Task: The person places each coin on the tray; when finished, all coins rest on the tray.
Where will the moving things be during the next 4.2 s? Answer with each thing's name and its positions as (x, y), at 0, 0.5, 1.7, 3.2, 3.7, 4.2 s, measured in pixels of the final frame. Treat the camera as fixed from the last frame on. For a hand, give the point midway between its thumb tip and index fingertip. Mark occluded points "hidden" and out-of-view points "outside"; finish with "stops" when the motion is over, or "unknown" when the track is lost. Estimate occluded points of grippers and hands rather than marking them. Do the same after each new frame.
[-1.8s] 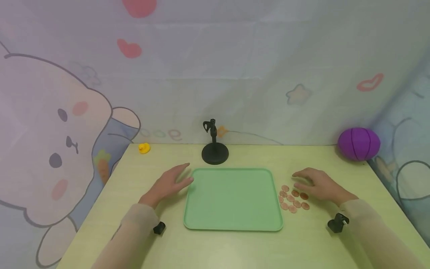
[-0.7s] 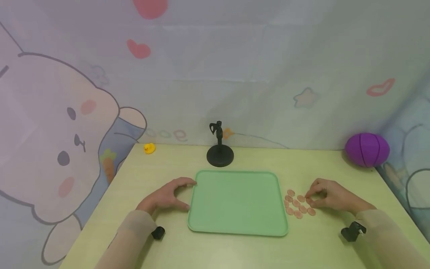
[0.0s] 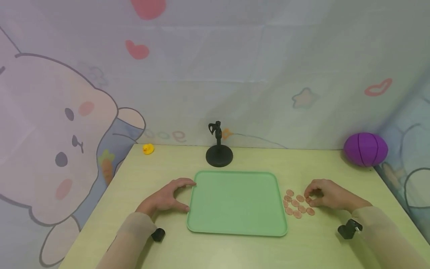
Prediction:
copper coin: (308, 200) (309, 200) (310, 198) (283, 181) (262, 182) (243, 183)
right hand: (300, 197) (300, 197) (302, 196) (275, 178) (256, 180) (239, 181)

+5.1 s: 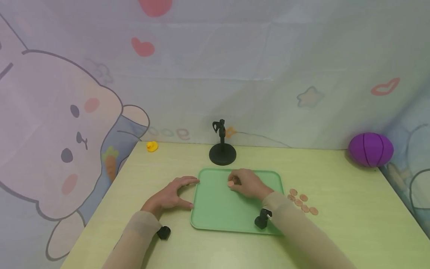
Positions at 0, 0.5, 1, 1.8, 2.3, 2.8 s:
right hand: (227, 181) (224, 180) (223, 179) (254, 181) (274, 181) (287, 182)

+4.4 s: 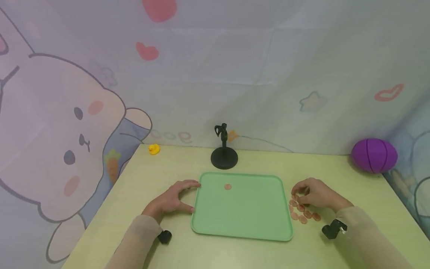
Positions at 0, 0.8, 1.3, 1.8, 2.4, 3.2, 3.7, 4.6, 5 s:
copper coin: (296, 197) (296, 197) (297, 197) (297, 197) (295, 195) (286, 189) (273, 190) (252, 191) (249, 191)
right hand: (288, 194) (289, 194) (290, 194) (290, 194) (288, 191) (278, 186) (267, 187) (247, 188) (245, 187)

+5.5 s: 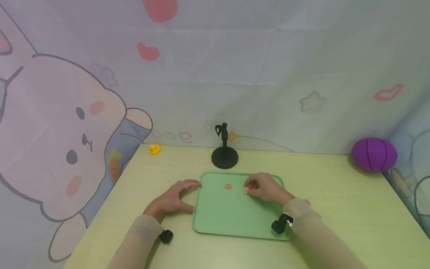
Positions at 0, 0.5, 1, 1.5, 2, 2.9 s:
copper coin: (247, 190) (241, 189) (238, 188) stops
right hand: (242, 186) (237, 185) (235, 184) (234, 183) (234, 183) (251, 183)

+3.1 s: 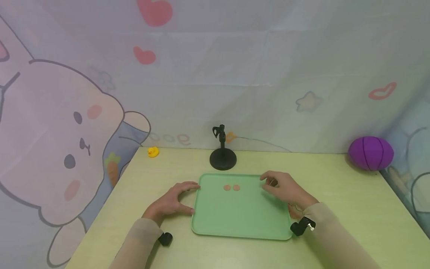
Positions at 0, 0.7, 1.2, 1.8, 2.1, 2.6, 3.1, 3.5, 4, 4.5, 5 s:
right hand: (257, 181) (285, 185) (293, 195) (295, 198) (295, 198) (295, 198) (295, 197) (296, 198) (296, 197) stops

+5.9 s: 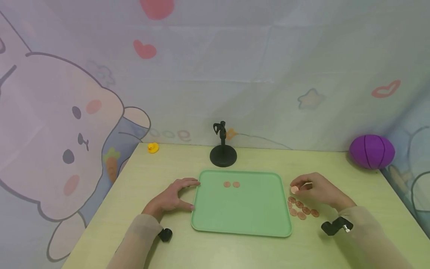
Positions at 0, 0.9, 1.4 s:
copper coin: (294, 189) (263, 185) (253, 185)
right hand: (286, 186) (256, 181) (248, 182)

